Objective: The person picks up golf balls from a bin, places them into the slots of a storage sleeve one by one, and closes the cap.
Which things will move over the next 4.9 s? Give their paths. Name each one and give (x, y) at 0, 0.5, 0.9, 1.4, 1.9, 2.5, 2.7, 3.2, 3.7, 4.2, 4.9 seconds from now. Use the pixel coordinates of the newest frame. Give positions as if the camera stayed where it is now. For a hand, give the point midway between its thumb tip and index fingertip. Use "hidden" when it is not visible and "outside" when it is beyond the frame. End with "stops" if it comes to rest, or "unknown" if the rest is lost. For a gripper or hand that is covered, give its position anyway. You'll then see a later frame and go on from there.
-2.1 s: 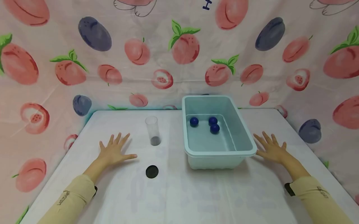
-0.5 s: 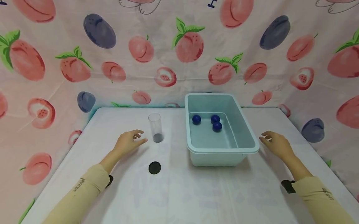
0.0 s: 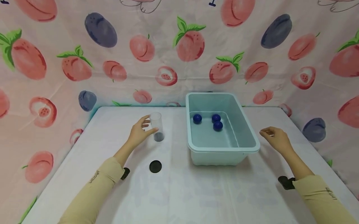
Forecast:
right hand: (261, 131) (263, 127) (262, 124) (261, 115) (259, 108) (245, 102) (238, 101) (222, 99) (210, 103) (201, 107) (201, 117)

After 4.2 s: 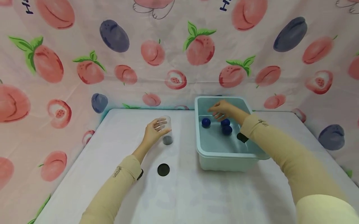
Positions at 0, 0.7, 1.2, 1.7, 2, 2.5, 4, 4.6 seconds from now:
blue golf ball: (206, 123) (206, 123) (204, 124) (205, 125) (204, 124) (205, 120) (212, 113) (214, 110)
right hand: (210, 111) (209, 121) (206, 121) (206, 124) (207, 122) (203, 120) (211, 109) (212, 108)

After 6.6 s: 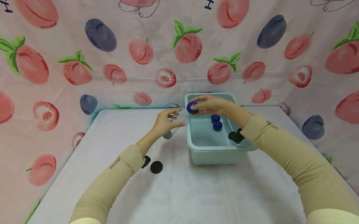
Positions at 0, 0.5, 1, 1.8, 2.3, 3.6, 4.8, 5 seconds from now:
clear plastic storage sleeve: (173, 124) (176, 124) (175, 125) (165, 128) (161, 129) (154, 131) stops
blue golf ball: (192, 108) (170, 134) (170, 135) (161, 137) (157, 139) (149, 141) stops
left hand: (185, 116) (185, 116) (184, 116) (173, 120) (169, 122) (161, 124) stops
right hand: (192, 105) (191, 104) (193, 105) (203, 106) (206, 108) (217, 118) (214, 125) (215, 126)

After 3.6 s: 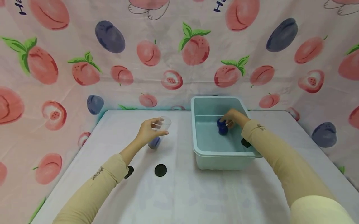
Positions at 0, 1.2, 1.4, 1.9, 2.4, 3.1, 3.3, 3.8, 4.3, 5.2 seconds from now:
clear plastic storage sleeve: (159, 133) (158, 133) (158, 133) (159, 133) (161, 134) (166, 131) (169, 130) (177, 130) (179, 130) (181, 130)
blue golf ball: (154, 142) (153, 143) (153, 142) (154, 143) (156, 143) (163, 140) (165, 140) (173, 139) stops
blue golf ball: (223, 130) (221, 132) (220, 132) (219, 127) (217, 122) (216, 114) (216, 111) (212, 107) (203, 110) (180, 131)
left hand: (167, 126) (165, 127) (165, 127) (166, 127) (167, 127) (173, 123) (176, 122) (185, 122) (187, 122) (188, 123)
right hand: (223, 121) (220, 129) (221, 129) (217, 125) (215, 120) (213, 112) (213, 109) (212, 104) (202, 106) (200, 106)

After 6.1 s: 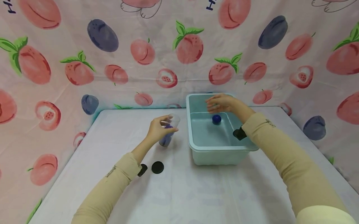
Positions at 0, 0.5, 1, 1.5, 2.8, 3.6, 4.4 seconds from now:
clear plastic storage sleeve: (169, 130) (163, 132) (157, 132) (154, 133) (156, 134) (160, 134) (165, 131)
blue golf ball: (165, 140) (160, 142) (153, 143) (150, 142) (152, 143) (156, 144) (161, 140)
blue golf ball: (168, 131) (163, 132) (156, 133) (153, 133) (155, 134) (160, 134) (164, 131)
blue golf ball: (217, 119) (217, 119) (217, 119) (217, 119) (212, 125) (209, 118) (205, 105)
left hand: (176, 123) (171, 124) (164, 125) (160, 125) (162, 126) (167, 127) (171, 123)
right hand: (207, 102) (211, 105) (215, 108) (217, 113) (214, 122) (208, 115) (205, 102)

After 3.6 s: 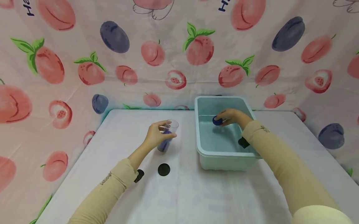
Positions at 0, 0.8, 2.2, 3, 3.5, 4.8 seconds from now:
clear plastic storage sleeve: (168, 136) (173, 133) (182, 127) (180, 127) (174, 127) (156, 131)
blue golf ball: (164, 146) (168, 142) (178, 137) (177, 137) (171, 137) (156, 139)
blue golf ball: (167, 136) (172, 133) (181, 127) (180, 129) (174, 128) (155, 132)
blue golf ball: (218, 121) (215, 108) (196, 111) (183, 119) (177, 120) (153, 124)
left hand: (175, 129) (179, 125) (189, 120) (187, 119) (181, 119) (158, 123)
right hand: (217, 118) (214, 105) (196, 107) (192, 109) (188, 118) (167, 163)

